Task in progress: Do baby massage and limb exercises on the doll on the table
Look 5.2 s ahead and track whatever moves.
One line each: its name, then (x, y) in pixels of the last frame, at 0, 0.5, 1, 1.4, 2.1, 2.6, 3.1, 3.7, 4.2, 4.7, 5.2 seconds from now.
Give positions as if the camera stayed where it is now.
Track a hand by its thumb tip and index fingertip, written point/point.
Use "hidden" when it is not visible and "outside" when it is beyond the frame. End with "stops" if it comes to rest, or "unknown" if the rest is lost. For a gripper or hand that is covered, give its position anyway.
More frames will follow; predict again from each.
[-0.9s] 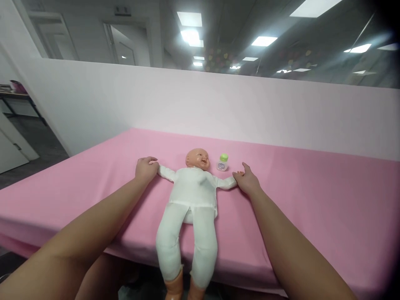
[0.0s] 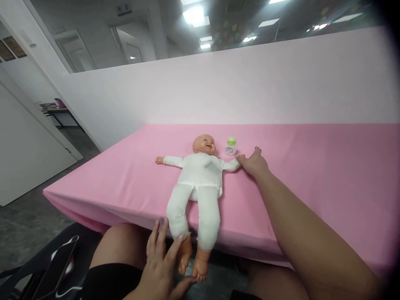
left hand: (187, 269)/(184, 236) (177, 248)/(179, 219) (188, 172)/(185, 158) (196, 160)/(197, 159) (158, 201)/(158, 183) (152, 238)/(148, 211) (166, 195)/(168, 177) (187, 173)/(189, 163) (155, 196)/(158, 180) (144, 217)/(147, 198) (172, 175)/(172, 163)
right hand: (237, 156)/(257, 148) (236, 150)/(247, 142) (206, 170)/(201, 161) (207, 173)/(202, 171) (242, 145)/(247, 140) (243, 157)/(250, 156) (212, 160)/(212, 154) (207, 168)/(199, 165) (234, 150)/(236, 144) (242, 152)/(248, 147) (207, 166)/(203, 164)

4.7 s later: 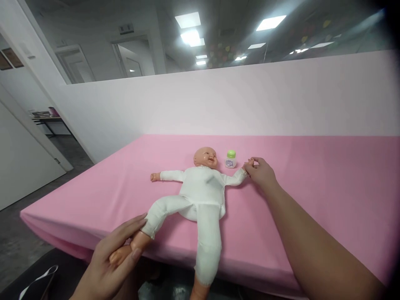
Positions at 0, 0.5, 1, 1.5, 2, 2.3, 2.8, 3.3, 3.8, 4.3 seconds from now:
left hand: (141, 246)/(145, 222) (173, 194)/(173, 179) (193, 186)/(191, 176) (166, 206)/(165, 188) (153, 244)/(156, 219) (155, 229)/(157, 206) (187, 190)/(185, 178) (186, 194)/(184, 181) (153, 247)/(156, 222) (155, 233)/(159, 211)
right hand: (245, 165)/(250, 160) (210, 182)/(206, 180) (210, 185)/(204, 185) (233, 165)/(237, 153) (246, 169)/(254, 164) (237, 163)/(244, 154) (210, 184)/(206, 184) (217, 179)/(213, 171) (245, 166)/(249, 164) (236, 163)/(245, 153)

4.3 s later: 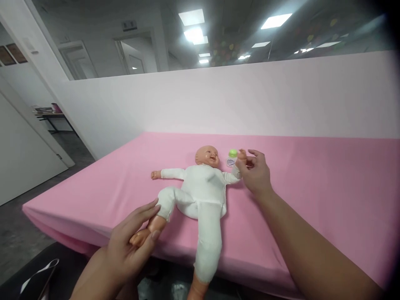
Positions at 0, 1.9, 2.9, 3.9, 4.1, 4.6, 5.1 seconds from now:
left hand: (156, 230)/(160, 208) (159, 241)/(161, 215) (187, 206)/(188, 184) (156, 255)/(160, 227) (169, 227)/(172, 202) (191, 193)/(189, 178) (179, 218)/(183, 196)
right hand: (238, 162)/(248, 152) (239, 163)/(245, 155) (215, 178)/(210, 173) (250, 161)/(260, 155) (233, 164)/(240, 152) (209, 183)/(204, 180) (235, 161)/(241, 152)

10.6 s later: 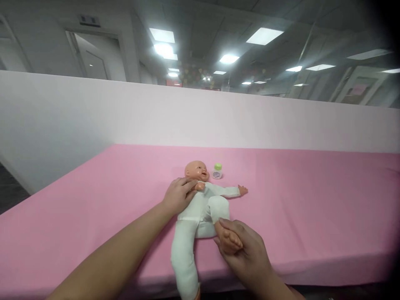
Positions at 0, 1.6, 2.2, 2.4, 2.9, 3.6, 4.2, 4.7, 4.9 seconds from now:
left hand: (196, 191)/(199, 183) (169, 175)/(166, 169) (192, 191)/(193, 183) (191, 188)/(191, 180) (169, 173)/(165, 174) unknown

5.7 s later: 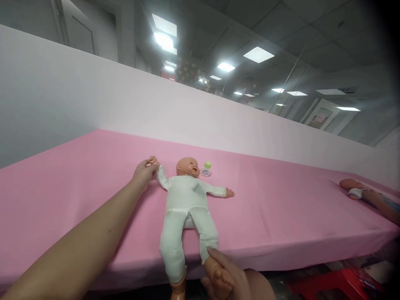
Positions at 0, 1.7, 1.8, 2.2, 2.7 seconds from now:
left hand: (159, 167)/(156, 164) (149, 171)/(145, 168) (149, 172)/(144, 170) (148, 175)/(143, 172) (161, 168)/(156, 163)

